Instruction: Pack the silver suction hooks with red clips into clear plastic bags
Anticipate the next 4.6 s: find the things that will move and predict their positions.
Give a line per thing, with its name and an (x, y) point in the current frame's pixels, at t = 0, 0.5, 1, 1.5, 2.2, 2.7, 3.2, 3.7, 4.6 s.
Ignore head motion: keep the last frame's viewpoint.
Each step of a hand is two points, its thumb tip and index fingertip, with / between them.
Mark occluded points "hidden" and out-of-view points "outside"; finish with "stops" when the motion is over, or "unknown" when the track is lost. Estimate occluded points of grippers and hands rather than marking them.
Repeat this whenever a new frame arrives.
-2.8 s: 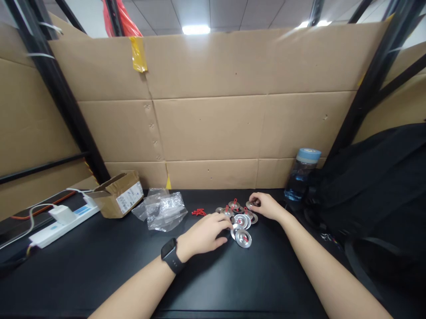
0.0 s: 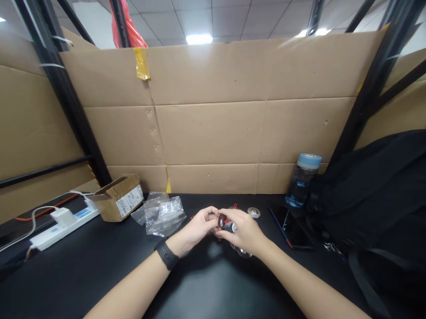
silver suction disc: (223, 222) (222, 222) (225, 221) (251, 208) (254, 212) stops
silver suction disc: hidden hidden hidden (220, 234) (220, 234) (221, 234) (221, 233) (221, 221) (226, 216)
left hand: (225, 222)/(222, 218) (222, 226)/(223, 229) (221, 224)/(221, 228) (196, 210)/(198, 214) (217, 231)/(220, 227) (226, 241)/(227, 237) (219, 234)/(222, 238) (219, 219)/(226, 221) (221, 219)/(226, 224)
right hand: (218, 233)/(217, 214) (219, 233)/(217, 214) (220, 231)/(219, 216) (249, 213)/(248, 204) (250, 212)/(249, 208) (255, 216)/(253, 213) (256, 216)/(251, 212) (238, 213)/(233, 204) (226, 224)/(223, 208)

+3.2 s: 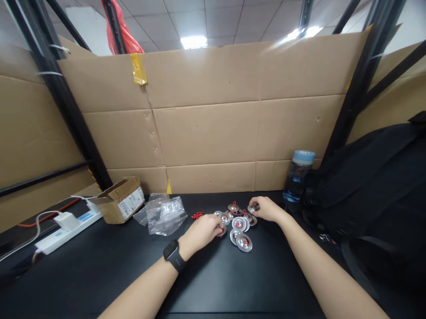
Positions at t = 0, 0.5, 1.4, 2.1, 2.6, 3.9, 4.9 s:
silver suction disc: (221, 229) (220, 218) (225, 212) (252, 207) stops
silver suction disc: (244, 242) (244, 242) (244, 242) (244, 242) (244, 242) (241, 243) (233, 234)
left hand: (220, 230)/(222, 234) (218, 216)/(225, 217) (220, 216)/(225, 220) (200, 209)/(204, 207) (195, 215)/(198, 217) (236, 241)/(239, 241) (236, 243)/(243, 235)
right hand: (254, 212)/(249, 209) (236, 209)/(231, 201) (226, 220)/(222, 206) (254, 210)/(251, 204) (251, 209)/(248, 206) (251, 211)/(248, 206) (249, 201)/(247, 199)

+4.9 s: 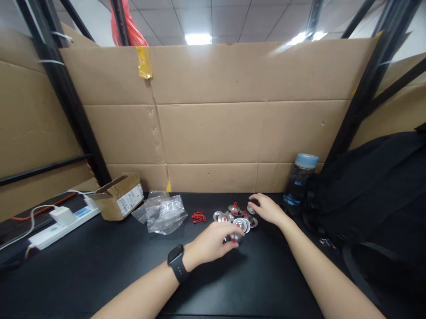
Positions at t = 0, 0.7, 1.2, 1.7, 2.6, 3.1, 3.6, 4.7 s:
silver suction disc: (235, 236) (222, 215) (224, 216) (226, 215) (253, 207) stops
silver suction disc: (234, 237) (234, 237) (234, 237) (234, 237) (234, 237) (233, 237) (227, 230) (227, 215)
left hand: (238, 245)/(245, 237) (220, 208)/(220, 205) (226, 217)/(221, 205) (218, 216)/(218, 208) (194, 214)/(201, 215) (231, 246)/(243, 237) (232, 234)/(236, 237) (229, 218)/(220, 218)
right hand: (250, 203)/(249, 200) (227, 221)/(218, 204) (226, 227)/(219, 210) (226, 224)/(220, 208) (253, 213)/(251, 205) (250, 209)/(247, 206) (251, 207)/(247, 201) (229, 224)/(221, 209)

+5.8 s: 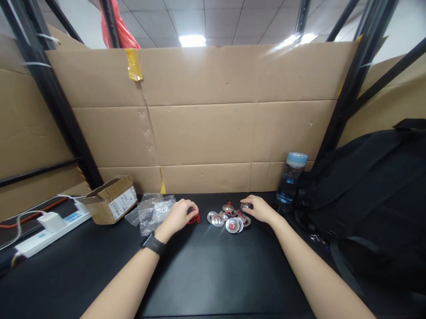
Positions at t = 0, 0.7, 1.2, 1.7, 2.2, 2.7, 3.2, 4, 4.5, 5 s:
silver suction disc: (217, 220) hidden hidden (214, 231) (211, 220) (211, 217) (214, 213) (216, 213) (227, 205) (245, 204)
left hand: (196, 211)/(197, 213) (222, 243)/(233, 234) (222, 239)/(231, 220) (215, 227)/(223, 231) (212, 213)/(218, 215) (214, 215)/(218, 211) (214, 215)/(217, 211) (214, 213)/(217, 214) (209, 211)/(211, 212) (185, 215)/(192, 216)
right hand: (244, 208)/(240, 203) (244, 210)/(241, 204) (245, 210)/(241, 204) (245, 211)/(241, 204) (219, 232)/(215, 217) (214, 233)/(212, 221) (218, 212)/(216, 219) (215, 223)/(214, 208) (223, 215)/(225, 203) (242, 210)/(241, 202)

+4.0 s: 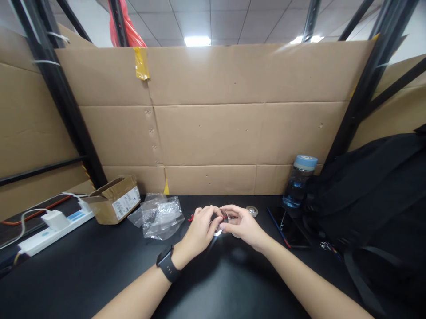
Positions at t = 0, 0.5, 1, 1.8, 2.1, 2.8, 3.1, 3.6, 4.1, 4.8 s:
silver suction disc: (223, 217) (234, 209) (251, 208) stops
silver suction disc: (238, 230) (238, 230) (238, 230) (238, 230) (237, 230) (244, 229) (244, 232) (245, 235) (239, 220) (229, 249)
left hand: (220, 216)/(223, 218) (215, 214)/(217, 216) (189, 217)/(196, 218) (201, 221)/(206, 214) (198, 221)/(205, 220) (204, 218)/(210, 214) (206, 219)/(211, 215) (208, 220)/(213, 218) (219, 227)/(225, 223) (224, 228)/(225, 228)
right hand: (221, 227)/(220, 211) (229, 219)/(231, 206) (248, 214)/(247, 205) (246, 211)/(246, 209) (232, 231)/(226, 223) (247, 223)/(240, 223) (247, 231)/(243, 226) (247, 226)/(239, 222) (244, 213)/(239, 210) (229, 223)/(225, 219)

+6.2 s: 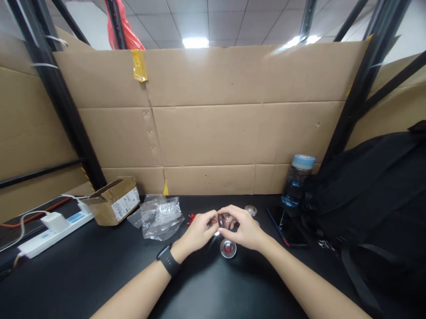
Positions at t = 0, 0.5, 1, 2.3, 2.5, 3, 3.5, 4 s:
silver suction disc: (228, 249) (228, 249) (228, 249) (215, 223) (217, 224) (216, 223) (220, 219) (225, 218)
silver suction disc: (223, 221) (243, 203) (250, 209) stops
left hand: (220, 223)/(220, 227) (201, 213)/(205, 214) unknown
right hand: (222, 231)/(218, 217) (240, 208)/(238, 199) (250, 213)/(245, 207) (216, 241)/(209, 217) (217, 236)/(209, 218) (219, 232)/(209, 214) (221, 229)/(216, 212) (226, 225)/(221, 211)

